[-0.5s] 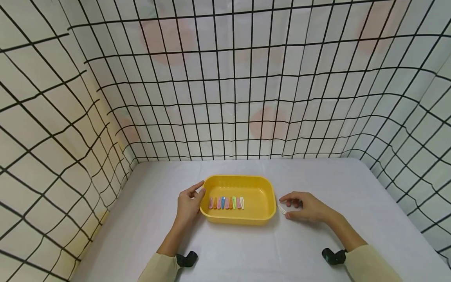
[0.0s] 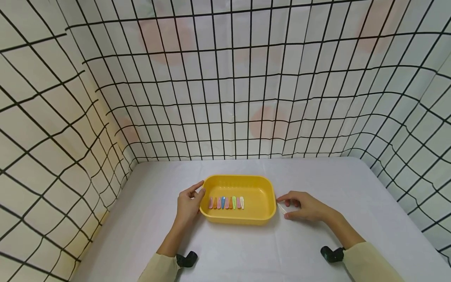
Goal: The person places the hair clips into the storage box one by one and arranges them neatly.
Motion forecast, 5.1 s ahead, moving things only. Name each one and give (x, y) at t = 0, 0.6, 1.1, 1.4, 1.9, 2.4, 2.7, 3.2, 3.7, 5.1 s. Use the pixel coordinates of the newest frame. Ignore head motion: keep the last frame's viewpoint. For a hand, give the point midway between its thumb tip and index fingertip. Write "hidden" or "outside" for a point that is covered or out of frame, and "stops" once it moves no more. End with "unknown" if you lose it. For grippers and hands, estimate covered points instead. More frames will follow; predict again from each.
white hair clip: (282, 208) (283, 208) (285, 206) (285, 201) (283, 192) (271, 190) (260, 190) (247, 193) (238, 195) (246, 202)
right hand: (283, 208) (284, 209) (286, 207) (287, 203) (283, 194) (272, 192) (262, 192) (249, 195) (240, 197) (247, 204)

